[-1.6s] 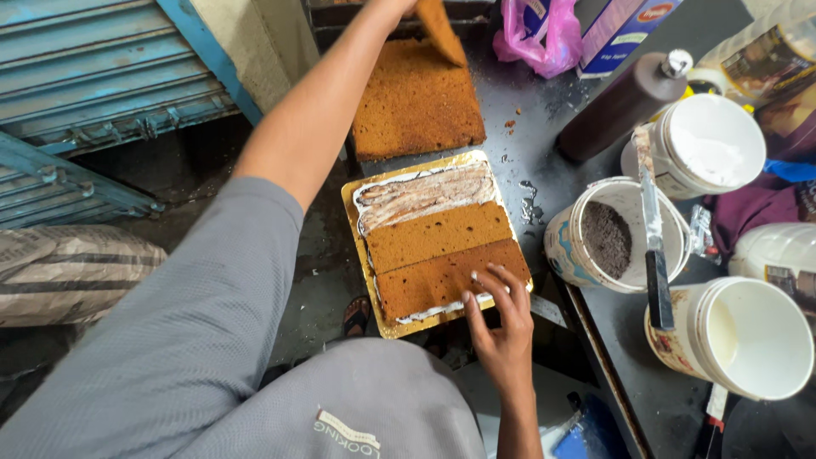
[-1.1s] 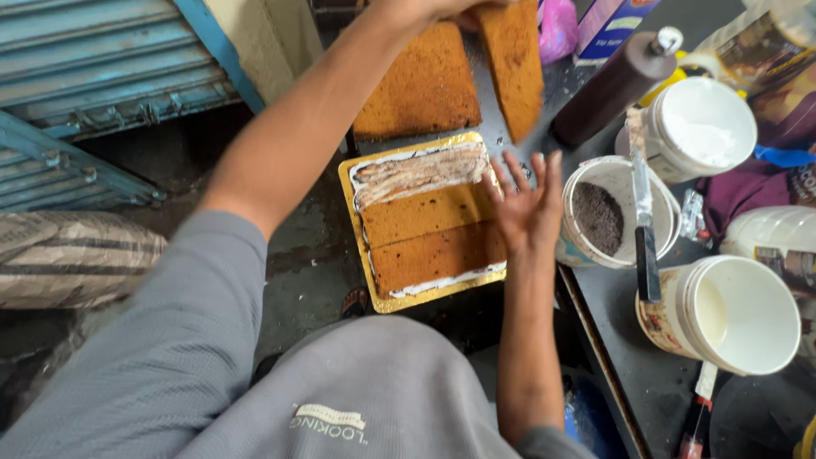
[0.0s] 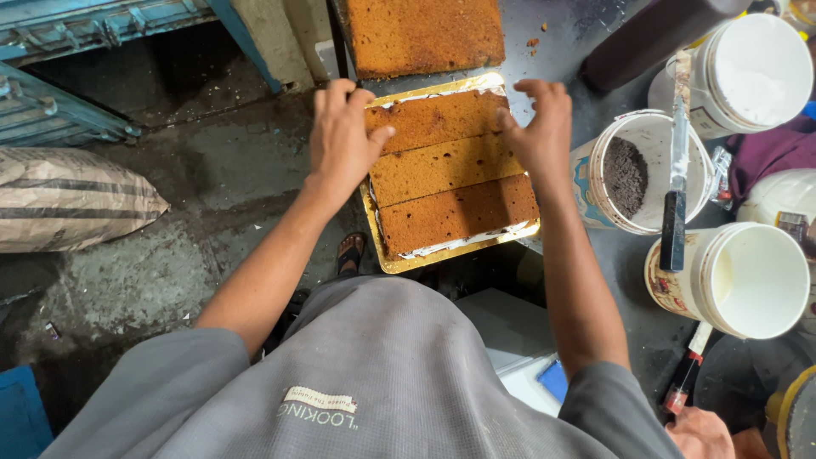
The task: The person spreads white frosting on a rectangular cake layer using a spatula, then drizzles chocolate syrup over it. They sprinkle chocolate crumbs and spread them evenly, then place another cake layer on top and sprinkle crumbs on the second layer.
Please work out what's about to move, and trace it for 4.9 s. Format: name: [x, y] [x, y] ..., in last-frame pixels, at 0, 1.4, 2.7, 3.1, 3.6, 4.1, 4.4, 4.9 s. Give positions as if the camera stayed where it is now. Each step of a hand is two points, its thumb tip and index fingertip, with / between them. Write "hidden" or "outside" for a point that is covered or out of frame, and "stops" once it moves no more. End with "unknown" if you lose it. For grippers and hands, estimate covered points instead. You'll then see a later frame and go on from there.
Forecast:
white plastic tub of sugar syrup: [737, 279] [737, 279] [737, 279] [737, 279] [737, 279] [777, 309] [803, 322] outside
left hand: [393, 136]/[371, 104] [346, 152]/[319, 108] [354, 189]/[335, 129] [406, 196]/[402, 138] [476, 172]/[468, 136] [765, 337]/[711, 313] [778, 337]/[753, 307] outside
right hand: [499, 117]/[516, 94] [397, 201]/[413, 153] [390, 188]/[408, 139] [431, 187]/[460, 142] [621, 246]/[619, 214] outside outside outside

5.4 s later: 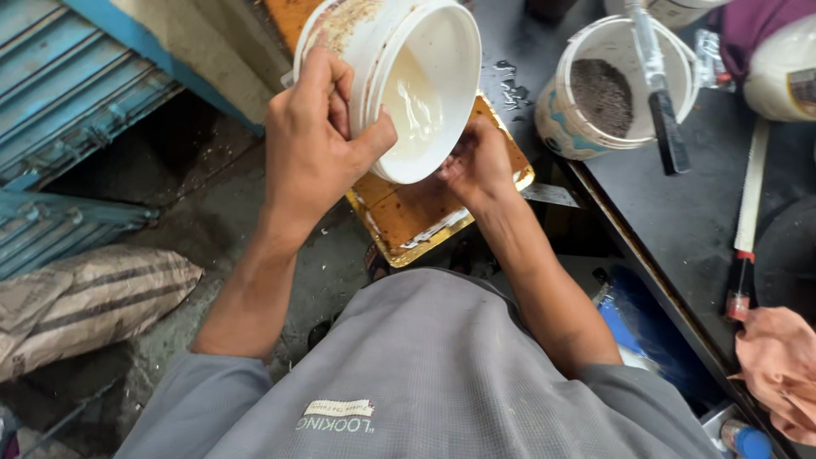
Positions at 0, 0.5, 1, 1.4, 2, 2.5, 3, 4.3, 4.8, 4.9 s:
white plastic tub of sugar syrup: [395, 84] [324, 118] [167, 169] [296, 146] [236, 171] [215, 171] [231, 171] [291, 130] [186, 172] [159, 191]
left hand: [389, 111]/[346, 94] [280, 135]/[251, 133] [143, 200]/[111, 204] [263, 174]/[233, 165] [195, 193]/[170, 193] [177, 203]/[151, 202] [192, 201]/[168, 205] [255, 160]/[216, 157] [149, 202]/[126, 198] [128, 223]/[101, 222]
right hand: [468, 120]/[449, 127] [405, 137]/[399, 151] [413, 114]/[424, 134] [394, 139]/[387, 152] [427, 162]/[435, 167] [395, 182]/[396, 187] [466, 113]/[471, 118] [384, 133]/[378, 146] [321, 112]/[325, 126] [343, 90]/[350, 104]

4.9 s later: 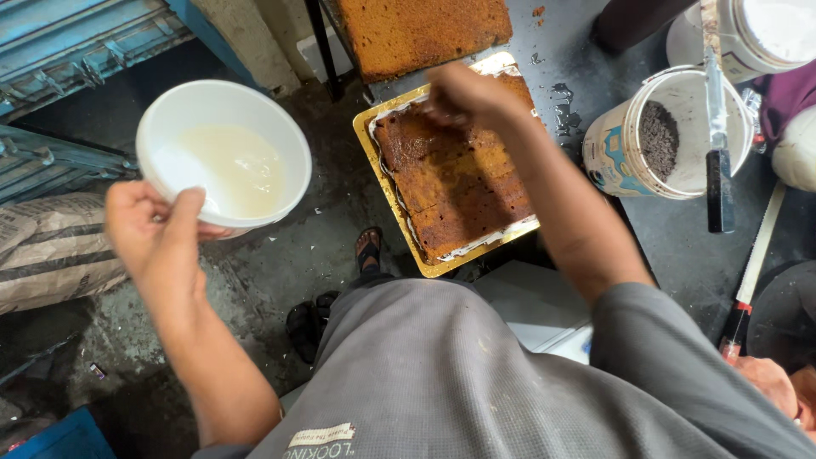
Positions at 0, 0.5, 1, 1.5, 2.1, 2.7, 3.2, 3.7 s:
white plastic tub of sugar syrup: [223, 156] [217, 151] [293, 136] [327, 115] [378, 86] [515, 36] [366, 74] [334, 122]
left hand: [194, 188]/[165, 182] [185, 180]/[160, 180] [257, 163]/[233, 160] [293, 138]/[265, 134] [344, 109]/[317, 101] [483, 39]/[462, 26] [325, 100]/[300, 92] [297, 152]/[268, 146]
right hand: [429, 86]/[435, 103] [417, 88]/[424, 98] [510, 65]/[504, 89] [461, 86]/[474, 108] [507, 55]/[512, 79] [545, 80]/[540, 83] [539, 100]/[549, 106] [534, 70]/[533, 87]

